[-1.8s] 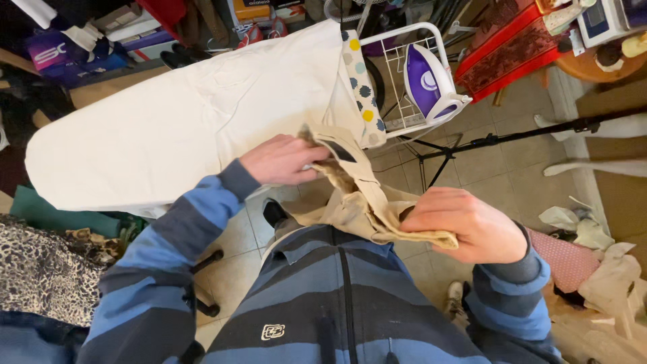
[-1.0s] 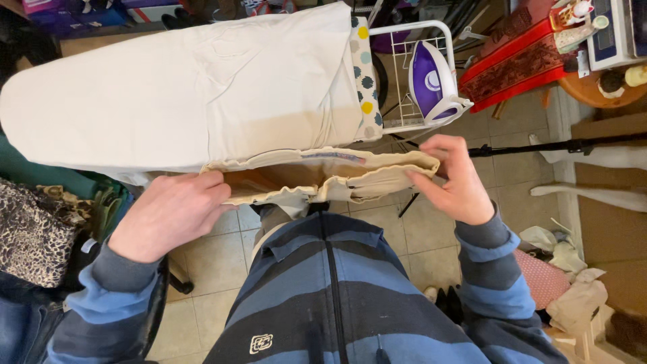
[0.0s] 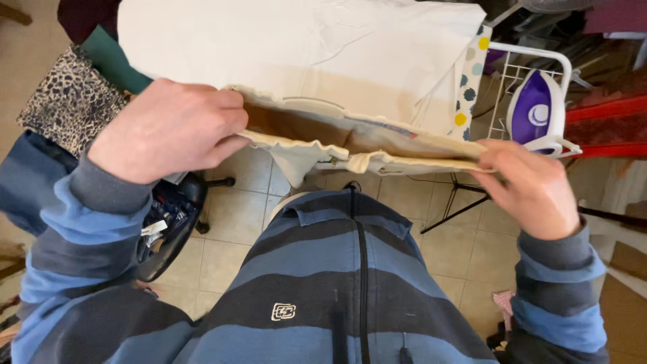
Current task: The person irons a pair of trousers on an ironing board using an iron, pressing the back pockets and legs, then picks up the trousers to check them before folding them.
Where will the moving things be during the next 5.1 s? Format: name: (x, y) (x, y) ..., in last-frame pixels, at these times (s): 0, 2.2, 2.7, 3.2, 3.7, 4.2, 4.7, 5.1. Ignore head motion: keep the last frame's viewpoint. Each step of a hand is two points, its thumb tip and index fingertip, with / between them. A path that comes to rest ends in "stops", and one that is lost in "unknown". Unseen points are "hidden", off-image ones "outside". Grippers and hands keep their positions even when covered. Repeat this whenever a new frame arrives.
beige trousers: (349, 140) hidden outside outside (367, 7) (369, 22) (371, 34) (371, 34)

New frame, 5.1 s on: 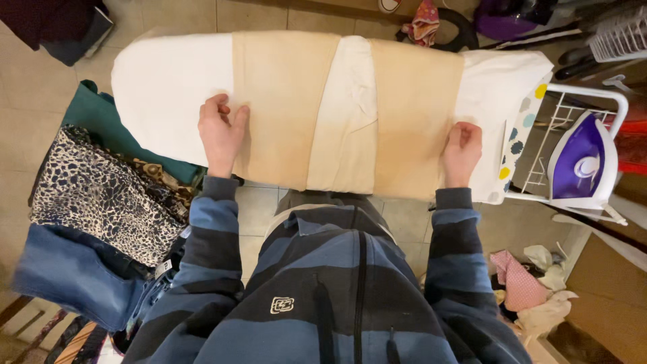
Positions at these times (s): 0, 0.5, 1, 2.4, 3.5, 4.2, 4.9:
beige trousers: (414, 113) (414, 126) (416, 132) (405, 126) (416, 124) (421, 120) (412, 106)
left hand: (244, 109)/(226, 99) (249, 125)/(231, 119) (268, 165)/(262, 163) (386, 156)/(369, 162) (387, 49)/(373, 66) (401, 36)/(391, 41) (215, 55)/(206, 60)
right hand: (458, 126)/(461, 124) (443, 126)/(449, 128) (419, 130)/(423, 131) (428, 94)/(431, 82) (459, 80)/(456, 85) (450, 107)/(448, 110) (411, 121)/(408, 122)

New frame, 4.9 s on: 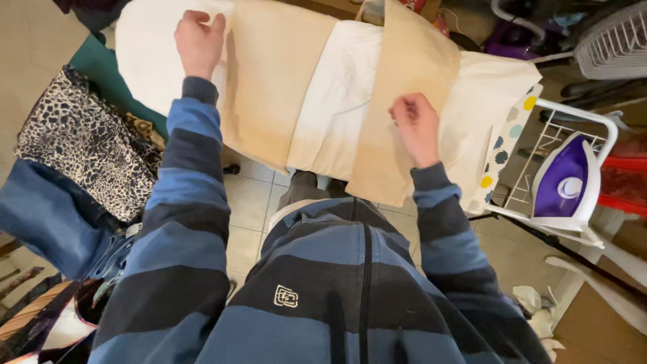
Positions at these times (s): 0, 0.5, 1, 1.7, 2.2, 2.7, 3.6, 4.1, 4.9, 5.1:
beige trousers: (402, 86) (275, 74) (272, 77) (277, 81) (272, 91) (401, 121) (409, 124) (409, 124) (420, 147) (419, 151)
left hand: (221, 13)/(212, 18) outside outside (259, 40)/(247, 34) (257, 99)/(250, 101) (255, 128)/(248, 126) (256, 135)/(248, 136) (337, 196)/(327, 192) (362, 192)/(362, 199) (362, 193)/(359, 202)
right hand: (400, 101)/(397, 102) (316, 24)/(324, 32) (311, 27)/(322, 27) (304, 75)/(306, 76) (292, 128)/(293, 121) (417, 121)/(424, 117) (413, 160)/(415, 161) (403, 197)/(398, 199) (575, 182)/(601, 187) (579, 190)/(591, 196)

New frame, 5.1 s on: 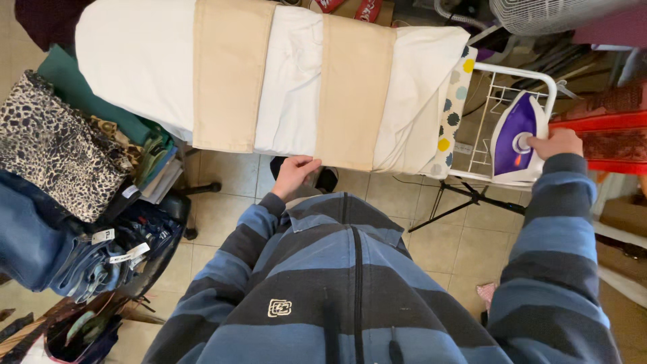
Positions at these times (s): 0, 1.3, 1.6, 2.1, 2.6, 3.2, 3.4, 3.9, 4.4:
beige trousers: (354, 93) (335, 77) (342, 72) (345, 64) (349, 76) (334, 77) (334, 77) (330, 62) (319, 76)
purple and white iron: (520, 140) (354, 132) (350, 132) (348, 122) (342, 137) (338, 142) (344, 127) (347, 111) (356, 82)
left hand: (320, 161)/(319, 171) (317, 160)/(318, 159) (317, 160)/(319, 161) (318, 161)/(320, 163) (315, 163)/(318, 164) (286, 167)/(289, 168) (299, 166)/(301, 165) (320, 158)/(317, 158) (317, 160)/(315, 163)
right hand: (528, 138)/(542, 144) (352, 116)/(362, 101) (352, 112)/(361, 96) (346, 106)/(358, 91) (339, 121)/(347, 104) (335, 125)/(346, 110) (344, 111)/(357, 98) (349, 89)/(362, 77) (360, 52)/(376, 43)

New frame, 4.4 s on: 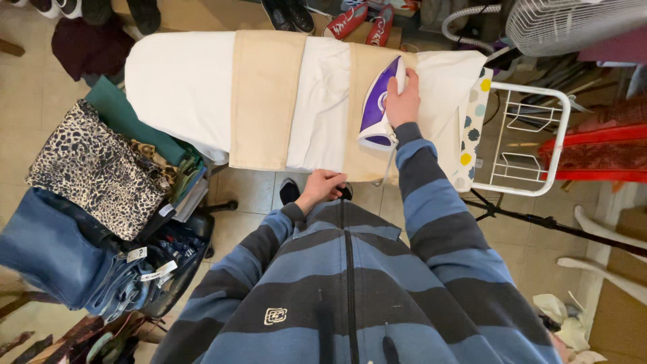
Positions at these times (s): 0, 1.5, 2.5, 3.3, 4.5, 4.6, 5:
beige trousers: (359, 101) (386, 95) (386, 115) (375, 132) (370, 128) (364, 132) (386, 114)
purple and white iron: (383, 104) (390, 137) (392, 153) (392, 83) (399, 116) (395, 130) (395, 169)
left hand: (348, 177)/(344, 180) (369, 181)/(366, 181) (351, 179)/(350, 179) (351, 178)/(349, 188) (351, 178)/(349, 187) (351, 178)/(349, 185) (348, 181)/(349, 181)
right hand: (389, 78)/(402, 70) (385, 125)/(380, 106) (388, 151)/(371, 137) (389, 70)/(383, 49) (396, 100)/(395, 84) (391, 118)/(387, 102) (388, 166)/(378, 147)

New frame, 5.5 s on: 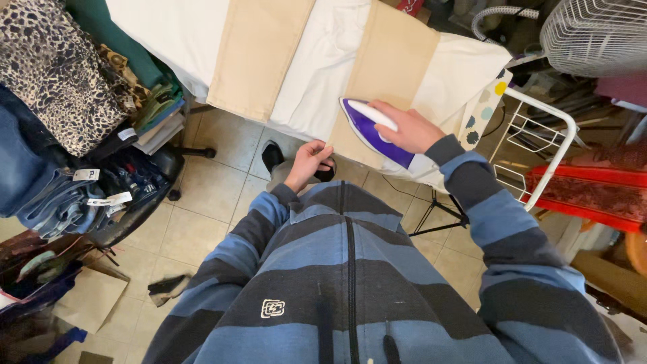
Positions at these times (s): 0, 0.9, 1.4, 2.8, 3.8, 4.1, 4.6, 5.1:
beige trousers: (389, 76) (365, 97) (388, 79) (374, 88) (385, 87) (387, 76) (371, 92) (364, 96)
purple and white iron: (380, 131) (401, 67) (387, 135) (423, 42) (378, 158) (385, 126) (408, 46) (400, 99)
right hand: (377, 128)/(370, 105) (401, 48)/(401, 28) (382, 130)/(375, 108) (429, 21)/outside (373, 158)/(362, 138) (380, 124)/(371, 100) (411, 27)/(413, 2) (397, 96)/(397, 69)

